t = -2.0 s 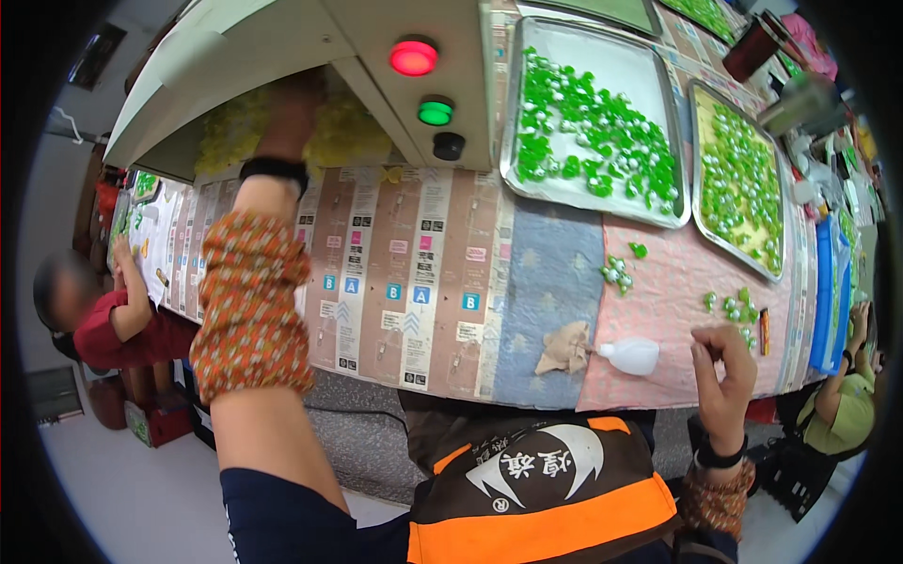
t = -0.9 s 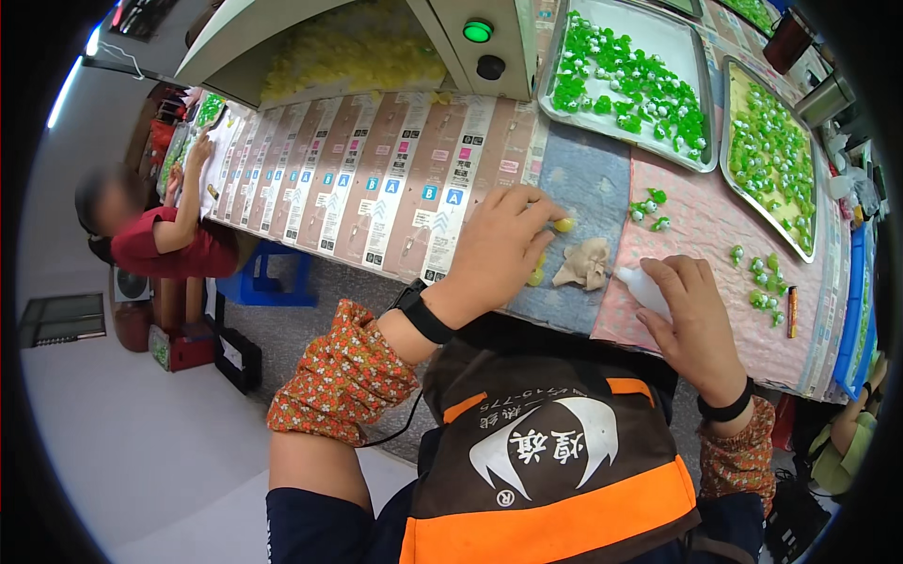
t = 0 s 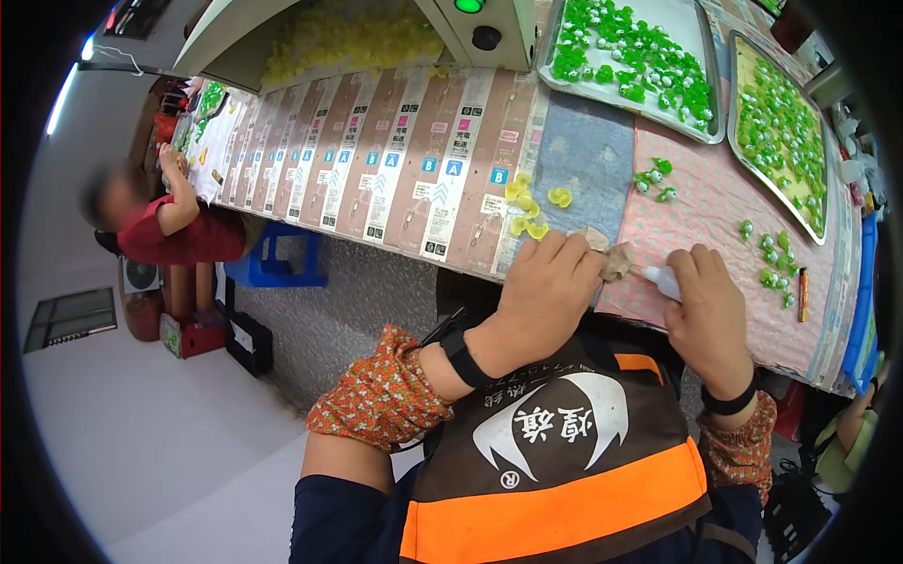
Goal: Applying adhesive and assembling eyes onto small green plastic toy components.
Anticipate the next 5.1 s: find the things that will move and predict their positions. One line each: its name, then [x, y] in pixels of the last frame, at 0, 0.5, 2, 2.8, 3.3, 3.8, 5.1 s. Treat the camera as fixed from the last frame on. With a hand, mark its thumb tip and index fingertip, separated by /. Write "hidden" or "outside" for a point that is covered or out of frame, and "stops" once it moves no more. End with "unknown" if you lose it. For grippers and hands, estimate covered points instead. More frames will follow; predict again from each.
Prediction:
white glue bottle: [666, 282] [724, 285] [652, 298] [639, 305] [656, 297] [653, 307] [658, 373]
yellow plastic shell: hidden hidden [610, 301] [600, 319] [608, 305] [604, 301] [595, 319]
left hand: [592, 281]/[602, 262] [560, 241]/[565, 229] [598, 311]/[612, 285] [592, 311]/[602, 288] [607, 324]/[610, 286] [597, 315]/[611, 280] [586, 330]/[606, 300]
right hand: [682, 300]/[681, 270] [711, 300]/[713, 267] [617, 307]/[634, 284] [607, 312]/[626, 291] [620, 299]/[642, 284] [619, 306]/[642, 284] [641, 377]/[652, 349]

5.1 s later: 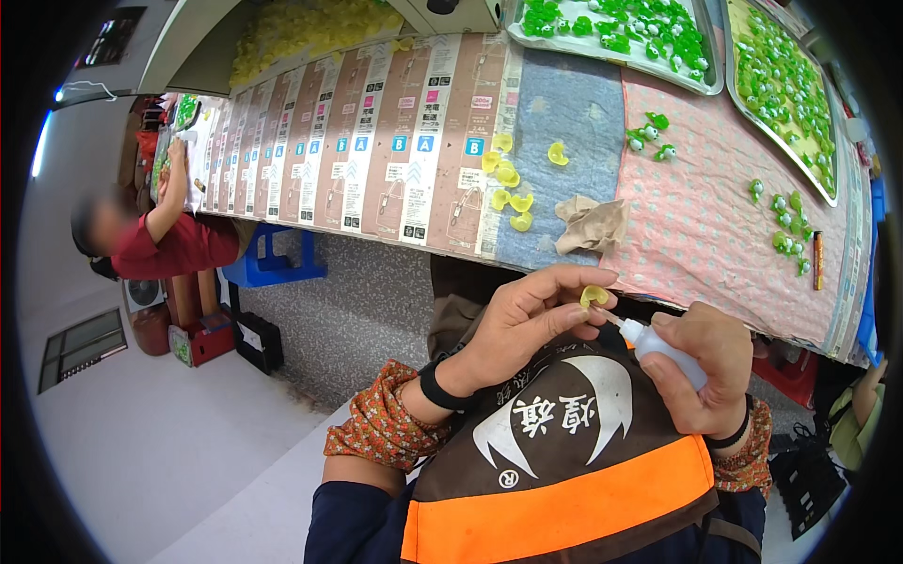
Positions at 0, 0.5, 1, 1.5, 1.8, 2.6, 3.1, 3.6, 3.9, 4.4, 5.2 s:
white glue bottle: [666, 355] [664, 352] [673, 352] [674, 349] [671, 357] [656, 352] [652, 348] [646, 346] [687, 319] [674, 243] [675, 229]
yellow plastic shell: [593, 298] [593, 300] [587, 291] [593, 294] [578, 281] [577, 283] [580, 280] [577, 279] [574, 277] [576, 281] [579, 283]
left hand: [583, 311]/[604, 274] [582, 310]/[602, 280] [582, 309]/[593, 269] [583, 310]/[596, 272] [565, 297]/[586, 257] [567, 302]/[584, 253] [574, 297]/[584, 258] [574, 294]/[578, 260] [573, 294]/[575, 259] [576, 301]/[578, 261] [578, 302]/[581, 266]
right hand: [647, 362]/[658, 332] [645, 357]/[659, 326] [653, 355]/[669, 326] [654, 352]/[672, 323] [652, 362]/[674, 328] [637, 358]/[656, 325] [631, 352]/[650, 318] [628, 351]/[646, 316] [660, 327]/[687, 286] [672, 245]/[674, 217] [691, 223]/[691, 197]

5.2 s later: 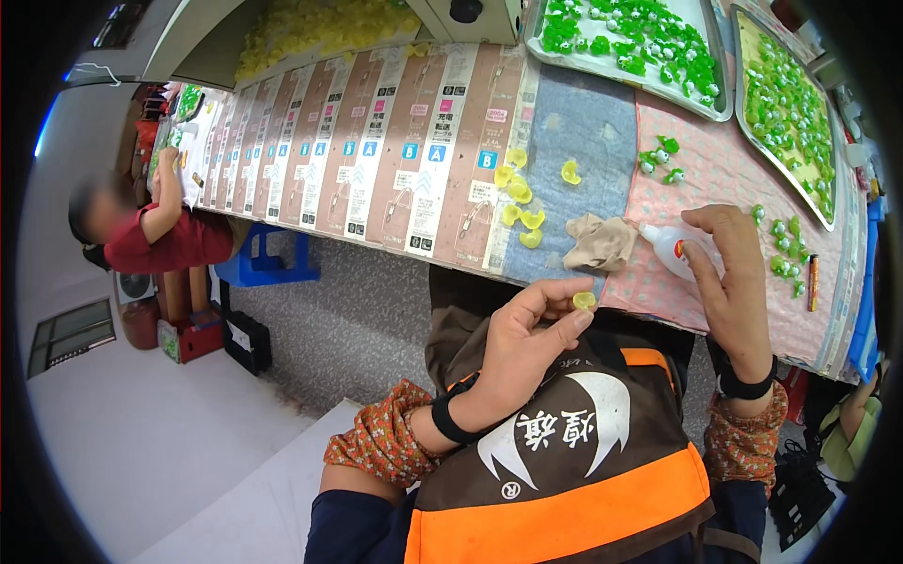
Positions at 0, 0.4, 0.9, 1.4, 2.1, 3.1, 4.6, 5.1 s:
white glue bottle: [680, 251] [678, 251] [674, 260] [659, 335] [635, 357] [640, 352] [671, 258] [671, 258]
yellow plastic shell: [584, 300] [584, 303] [572, 284] [571, 284] [569, 288] [570, 287] [577, 285] [586, 288]
left hand: [583, 319]/[586, 283] [583, 321]/[586, 285] [565, 295]/[575, 271] [568, 299]/[569, 267] [570, 306]/[568, 268] [572, 306]/[569, 268] [570, 301]/[578, 265] [582, 306]/[589, 266]
right hand: [695, 246]/[697, 220] [701, 250]/[707, 225] [669, 269]/[688, 244] [644, 351]/[658, 307] [618, 363]/[631, 329] [626, 355]/[641, 320] [708, 199]/[702, 185] [695, 192]/[699, 183]

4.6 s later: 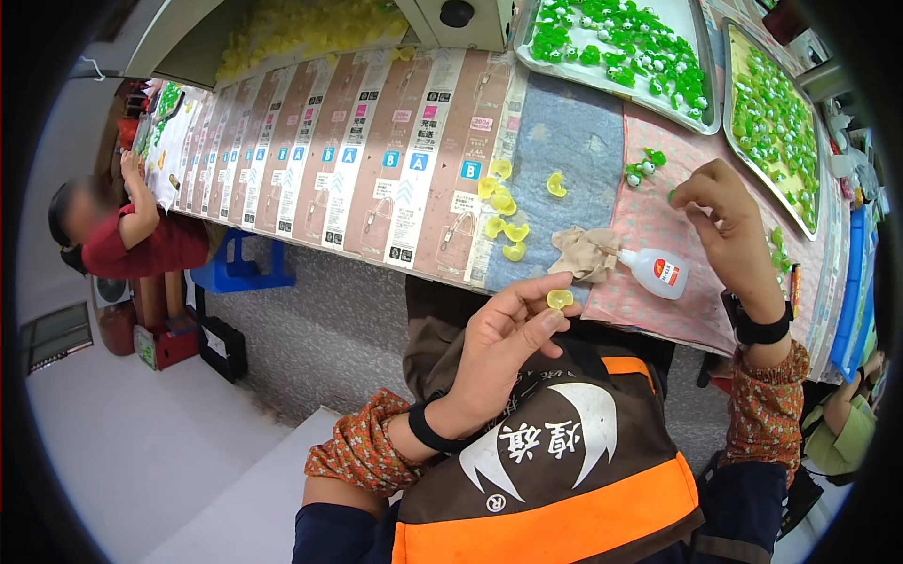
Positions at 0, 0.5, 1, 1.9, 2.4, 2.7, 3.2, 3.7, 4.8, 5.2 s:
yellow plastic shell: [560, 299] [570, 301] [572, 309] [473, 269] [454, 295] [496, 318] [504, 337] [503, 350] [540, 351] [538, 351]
small green and white toy figure: [674, 196] [667, 200] [600, 316] hidden hidden hidden hidden hidden hidden hidden
small green and white toy figure: [634, 175] [634, 175] [634, 175] [634, 175] [639, 173] [657, 183] [609, 258] [533, 356] [539, 359] [546, 357]
left hand: [554, 315]/[561, 278] [565, 320]/[572, 279] [568, 334]/[572, 285] [466, 287]/[473, 244] [446, 313]/[455, 274] [490, 335]/[501, 297] [500, 354]/[511, 317] [506, 371]/[505, 326] [532, 372]/[536, 330] [532, 368]/[537, 330]
right hand: [692, 212]/[687, 198] [679, 204]/[683, 196] [636, 317]/[639, 306] [675, 234]/[672, 221] [644, 170]/[646, 164] [670, 179]/[675, 173] [683, 170]/[685, 170] [551, 362]/[549, 355] [553, 365]/[557, 363] [558, 365]/[562, 362]

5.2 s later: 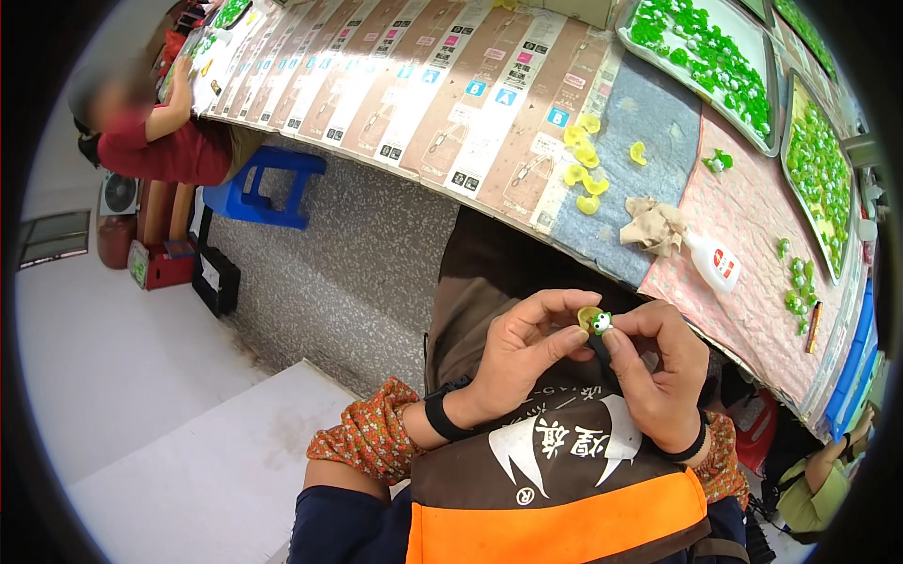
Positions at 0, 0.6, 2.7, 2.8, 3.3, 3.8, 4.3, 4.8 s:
yellow plastic shell: [588, 319] [592, 325] [594, 330] [596, 329] [593, 329] [597, 340] [597, 341] [598, 330]
small green and white toy figure: [602, 323] [596, 326] [599, 332] [601, 331] [598, 329] [602, 340] [601, 341] [602, 334]
left hand: [579, 336]/[591, 297] [580, 343]/[593, 305] [579, 333]/[597, 315] [580, 334]/[599, 314] [577, 329]/[589, 317] [586, 343]/[592, 334] [586, 344]/[590, 337] [585, 333]/[598, 310]

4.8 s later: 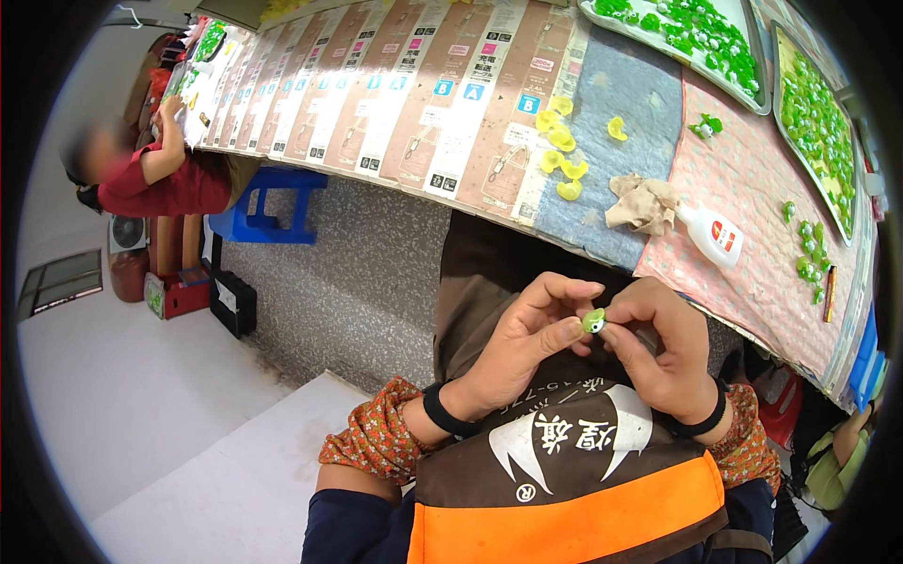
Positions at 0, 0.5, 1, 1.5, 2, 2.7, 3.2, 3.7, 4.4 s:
yellow plastic shell: [593, 319] [595, 323] [592, 319] [590, 325] [587, 330] [587, 339] [584, 346] [583, 350] [580, 354]
small green and white toy figure: [595, 323] [598, 316] [596, 317] [594, 318] [591, 326] [590, 336] [586, 342] [586, 347] [582, 351]
left hand: [579, 324]/[592, 298] [584, 335]/[589, 304] [581, 331]/[582, 301] [577, 326]/[578, 309] [577, 330]/[574, 318] [577, 329]/[575, 326] [573, 329]/[567, 325] [574, 336]/[563, 331] [570, 339]/[565, 338]
right hand: [608, 328]/[613, 316] [613, 330]/[616, 310] [608, 331]/[611, 304] [607, 331]/[607, 299] [606, 339]/[605, 312] [599, 347]/[601, 322] [596, 350]/[599, 332] [596, 356]/[596, 340] [594, 361]/[594, 344]

